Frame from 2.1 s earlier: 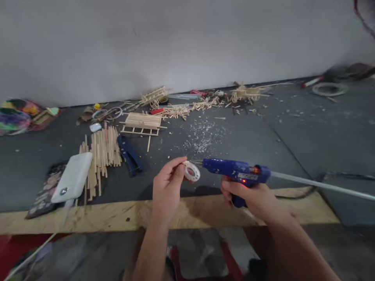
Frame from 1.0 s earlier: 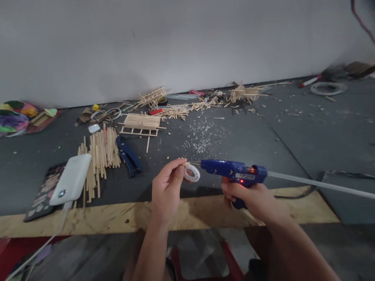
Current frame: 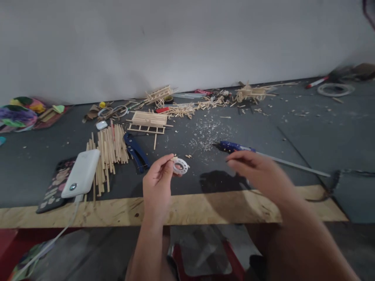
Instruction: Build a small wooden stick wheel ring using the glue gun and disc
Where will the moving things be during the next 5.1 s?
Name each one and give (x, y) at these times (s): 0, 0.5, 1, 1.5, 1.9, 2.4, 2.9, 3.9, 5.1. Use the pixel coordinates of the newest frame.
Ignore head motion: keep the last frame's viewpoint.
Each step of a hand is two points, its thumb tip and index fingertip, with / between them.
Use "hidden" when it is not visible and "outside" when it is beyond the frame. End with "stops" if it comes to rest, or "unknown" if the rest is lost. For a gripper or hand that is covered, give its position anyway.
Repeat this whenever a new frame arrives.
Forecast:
white perforated ring disc: (179, 165) (170, 167) (173, 168) (181, 167) (201, 173) (220, 175) (224, 176) (222, 176) (220, 180)
tiny wooden stick piece: hidden hidden hidden (191, 167) (211, 169) (224, 168) (226, 169) (224, 170) (221, 173)
left hand: (172, 161)/(172, 155) (163, 163)/(164, 157) (166, 164)/(168, 157) (174, 163)/(175, 157) (194, 167)/(197, 162) (213, 168)/(217, 164) (217, 170)/(222, 166) (215, 171)/(220, 166) (214, 176)/(218, 170)
right hand: (228, 162)/(226, 162) (191, 169)/(187, 164) (188, 171)/(185, 167) (194, 167)/(189, 168) (212, 169)/(208, 170) (229, 167)/(222, 170) (231, 167)/(225, 173) (228, 169)/(226, 174) (226, 173)/(222, 177)

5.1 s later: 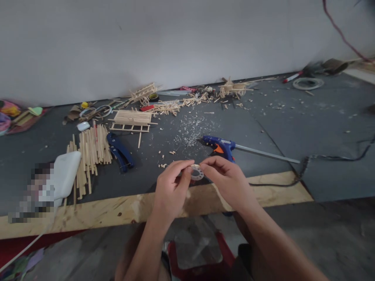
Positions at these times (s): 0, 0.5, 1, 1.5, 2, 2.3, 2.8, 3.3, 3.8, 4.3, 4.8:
blue hot glue gun: (221, 146) (221, 146) (221, 146) (221, 146) (221, 146) (221, 146) (220, 143) (234, 155) (229, 165) stops
white perforated ring disc: (196, 173) (197, 172) (197, 172) (197, 172) (196, 170) (187, 167) (184, 166) (181, 166) stops
left hand: (190, 169)/(195, 163) (193, 169)/(195, 164) (194, 168)/(196, 164) (194, 167)/(196, 164) (194, 165)/(193, 161) (184, 161)/(183, 157) (180, 160)/(180, 155) (176, 159)/(176, 155) stops
right hand: (202, 165)/(199, 169) (201, 164)/(199, 170) (200, 165)/(198, 169) (200, 165)/(198, 168) (199, 164)/(197, 166) (241, 143)/(237, 146) (222, 152)/(225, 148) (218, 168)/(216, 164) (211, 174)/(217, 182) (211, 175)/(217, 185) (212, 176)/(216, 185)

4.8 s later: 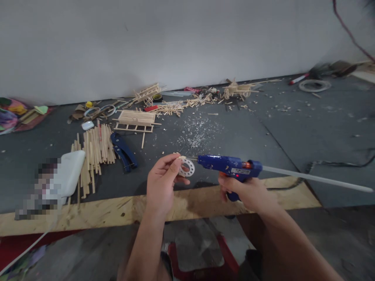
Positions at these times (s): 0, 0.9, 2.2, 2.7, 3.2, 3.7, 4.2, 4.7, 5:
blue hot glue gun: (233, 168) (224, 150) stops
white perforated ring disc: (186, 167) (162, 161) (157, 160) (174, 165) (195, 173) (199, 176) stops
tiny wooden stick piece: hidden hidden hidden (189, 163) (205, 166) (203, 167) (202, 167) (204, 169) (204, 170)
left hand: (180, 161)/(179, 156) (157, 156)/(155, 152) (153, 156)/(150, 152) (169, 161)/(168, 156) (189, 166)/(187, 162) (194, 169)/(192, 165) (193, 168)/(191, 164) (194, 170)/(194, 166) (195, 171)/(196, 167)
right hand: (218, 179)/(222, 188) (230, 146)/(226, 155) (168, 166)/(166, 167) (188, 167)/(189, 165) (205, 169)/(206, 168) (204, 170)/(205, 170) (201, 170)/(200, 170) (206, 170)/(205, 171) (205, 171)/(204, 171)

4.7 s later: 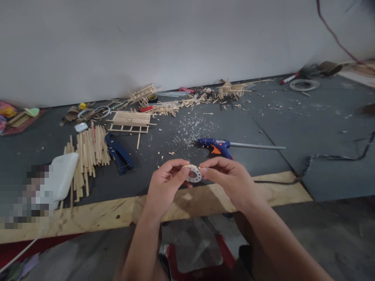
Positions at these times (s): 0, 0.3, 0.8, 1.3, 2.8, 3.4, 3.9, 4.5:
left hand: (188, 168)/(189, 164) (189, 169)/(190, 165) (190, 169)/(190, 165) (191, 169)/(191, 165) (193, 169)/(194, 165) (189, 166)/(188, 161) (179, 162)/(176, 163) (170, 158)/(175, 173)

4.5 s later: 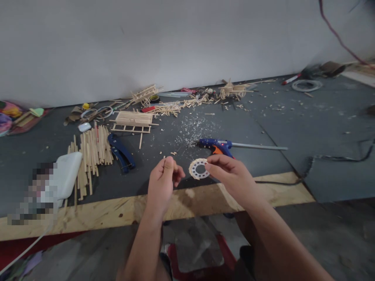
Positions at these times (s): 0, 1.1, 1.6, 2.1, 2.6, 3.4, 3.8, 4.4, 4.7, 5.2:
blue hot glue gun: (219, 146) (220, 148) (229, 146) (226, 158) (227, 161) (227, 162) (227, 162) (226, 153) (227, 148) (224, 149)
white perforated ring disc: (200, 169) (183, 165) (181, 162) (179, 161) (180, 162) (180, 162) (180, 162) (179, 161) (160, 156) (149, 152)
left hand: (173, 158)/(178, 172) (182, 165)/(179, 157) (177, 160)/(177, 155) (175, 158)/(177, 155) (176, 158)/(178, 156) (177, 159)/(178, 156) (176, 159)/(178, 156) (174, 158)/(175, 155) (158, 153)/(157, 151) (146, 151)/(145, 149)
right hand: (204, 164)/(203, 167) (227, 155)/(227, 162) (219, 164)/(222, 161) (218, 170)/(216, 172) (211, 169)/(216, 177) (212, 173)/(214, 179) (211, 173)/(214, 179) (212, 158)/(216, 165) (222, 143)/(220, 156) (196, 167)/(194, 166)

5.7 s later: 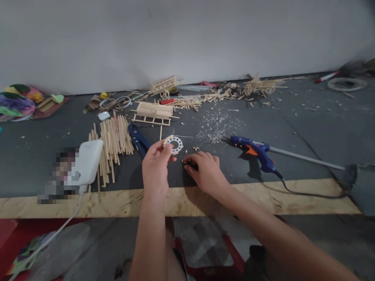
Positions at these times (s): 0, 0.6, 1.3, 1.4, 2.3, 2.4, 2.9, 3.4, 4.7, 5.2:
white perforated ring disc: (173, 144) (195, 152) (225, 165) stops
tiny wooden stick piece: (185, 162) (215, 158) (233, 158) stops
left hand: (173, 143)/(168, 141) (191, 148)/(191, 146) (224, 160)/(224, 157) (225, 160)/(225, 157) (225, 160)/(224, 157) (226, 160)/(224, 156) (227, 161)/(224, 158) stops
right hand: (187, 165)/(184, 163) (217, 158)/(213, 158) (236, 159)/(230, 159) (237, 159)/(230, 159) (235, 158)/(230, 158) (235, 158)/(231, 158) (235, 159)/(230, 159) (238, 159)/(232, 156) (237, 157)/(236, 164) (237, 158)/(235, 164)

